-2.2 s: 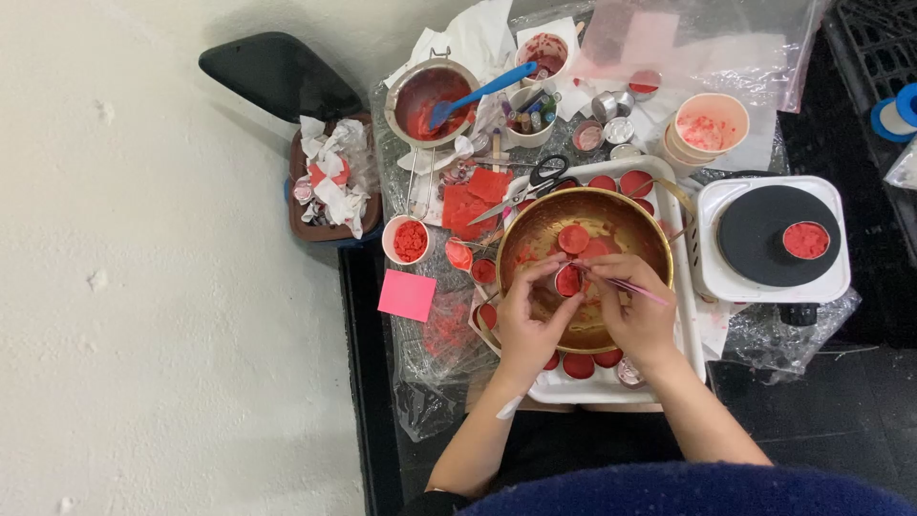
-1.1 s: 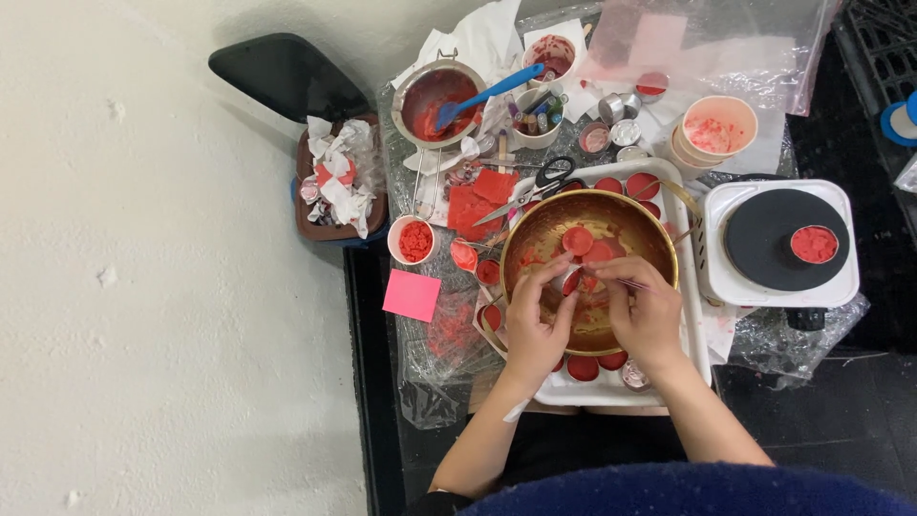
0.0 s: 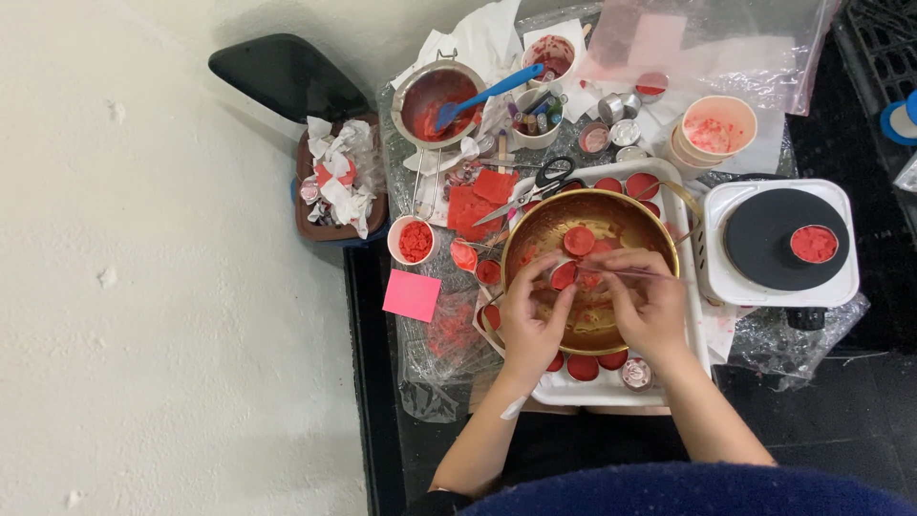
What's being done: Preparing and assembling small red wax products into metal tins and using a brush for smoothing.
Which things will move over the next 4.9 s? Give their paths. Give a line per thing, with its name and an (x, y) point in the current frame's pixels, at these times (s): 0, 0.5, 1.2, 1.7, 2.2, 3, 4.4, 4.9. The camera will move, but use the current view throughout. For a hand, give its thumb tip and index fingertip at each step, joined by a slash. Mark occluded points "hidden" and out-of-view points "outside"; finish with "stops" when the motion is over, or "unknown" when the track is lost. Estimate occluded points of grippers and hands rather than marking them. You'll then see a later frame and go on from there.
flat pink spatula tool: (630, 274) (645, 280) (634, 287) (629, 297) (636, 266) (623, 287) (637, 270) (634, 291)
right hand: (607, 274)/(610, 262) (610, 280)/(612, 267) (604, 284)/(604, 278) (599, 282)/(593, 278) (605, 271)/(607, 264) (604, 285)/(590, 278) (609, 273)/(607, 266) (607, 280)/(597, 275)

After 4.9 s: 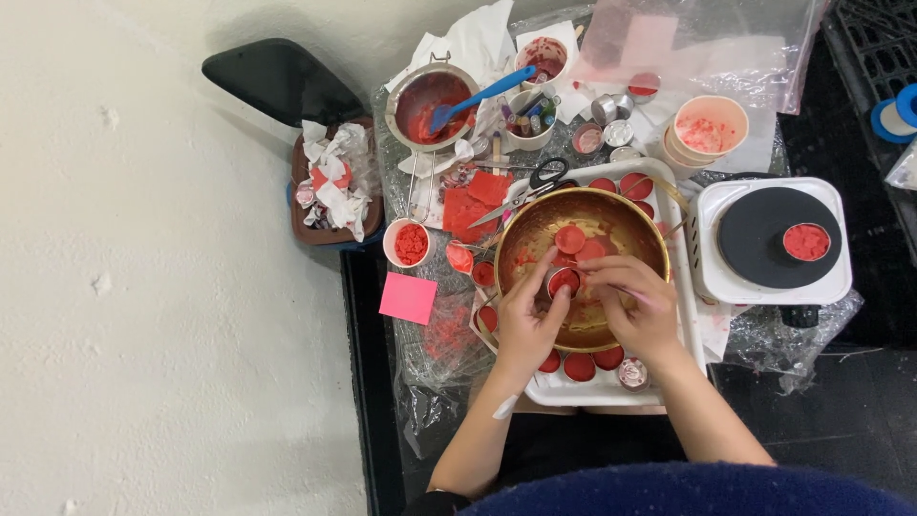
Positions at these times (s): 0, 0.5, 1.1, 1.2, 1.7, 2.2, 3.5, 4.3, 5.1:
small metal tin of red wax: (563, 282) (564, 275) (563, 287) (563, 289) (551, 283) (520, 304) (456, 312) stops
flat pink spatula tool: (628, 291) (640, 262) (635, 257) (634, 256) (629, 255) (648, 254) (525, 309) (450, 295) (449, 303)
left hand: (567, 290)/(554, 246) (550, 281)/(562, 260) (562, 293)/(565, 269) (563, 293)/(564, 271) (544, 286)/(553, 263) (534, 312)/(502, 314) (505, 318)/(503, 306) (454, 311)/(444, 298) (601, 364)/(525, 265)
right hand: (600, 281)/(591, 276) (604, 270)/(608, 258) (605, 274)/(605, 271) (604, 273)/(605, 272) (597, 273)/(598, 268) (631, 256)/(620, 257) (571, 310)/(562, 289) (503, 237)/(506, 233) (765, 301)/(755, 271)

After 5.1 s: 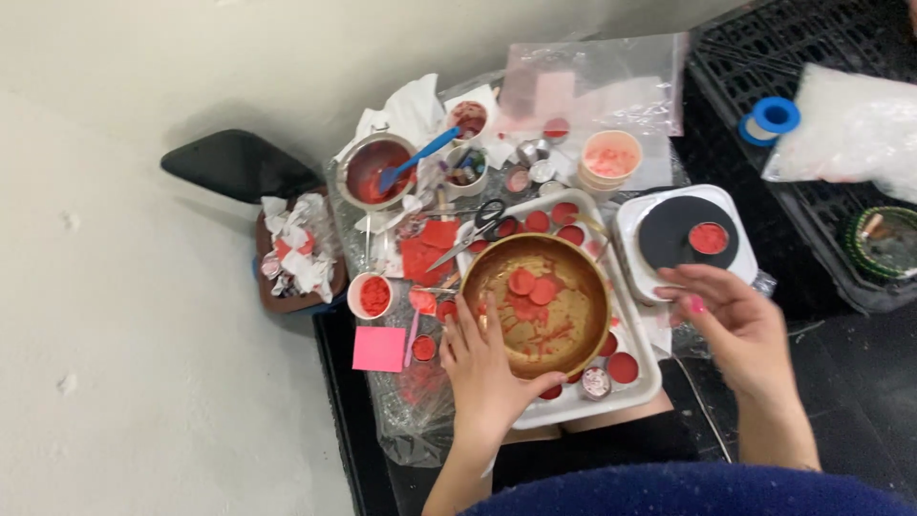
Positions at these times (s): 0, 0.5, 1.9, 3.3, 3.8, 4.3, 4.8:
small metal tin of red wax: (424, 348) (424, 348) (528, 284) (670, 244) stops
pink-handled metal pick: (693, 304) (782, 269) (633, 318) (786, 276) (770, 270) (771, 277) (772, 278)
left hand: (565, 377)/(481, 294) (565, 392)/(480, 295) (554, 293)/(541, 249) (499, 375)/(447, 330) (464, 361)/(462, 322) (466, 370)/(454, 319) (463, 364)/(456, 314)
right hand: (693, 296)/(680, 271) (770, 255)/(745, 258) (614, 312)/(596, 295) (767, 264)/(768, 261) (749, 263)/(748, 256) stops

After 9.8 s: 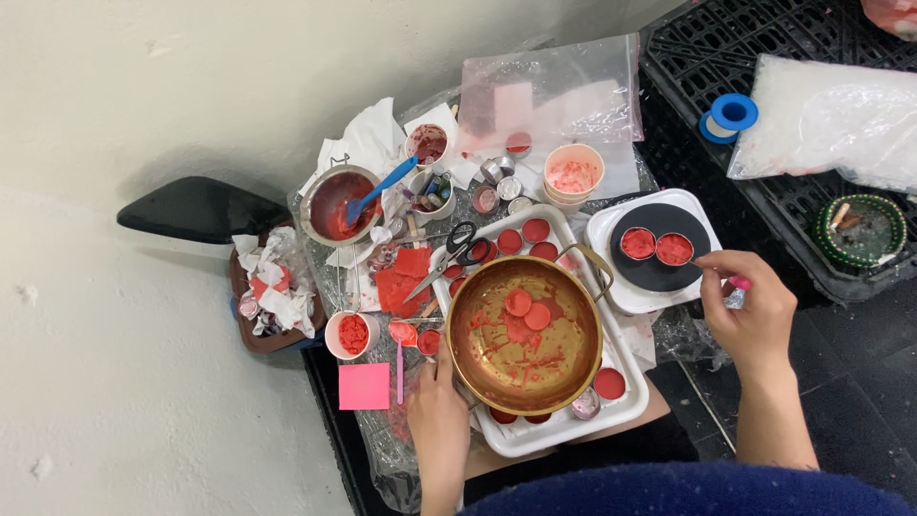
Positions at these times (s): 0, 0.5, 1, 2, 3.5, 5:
pink-handled metal pick: (729, 277) (739, 279) (735, 277) (741, 272) (743, 268) (744, 263)
right hand: (709, 267)/(705, 262) (724, 267)/(719, 266) (719, 265)/(714, 264) (726, 264)/(724, 261) (725, 258)/(722, 255) (729, 255)/(726, 252)

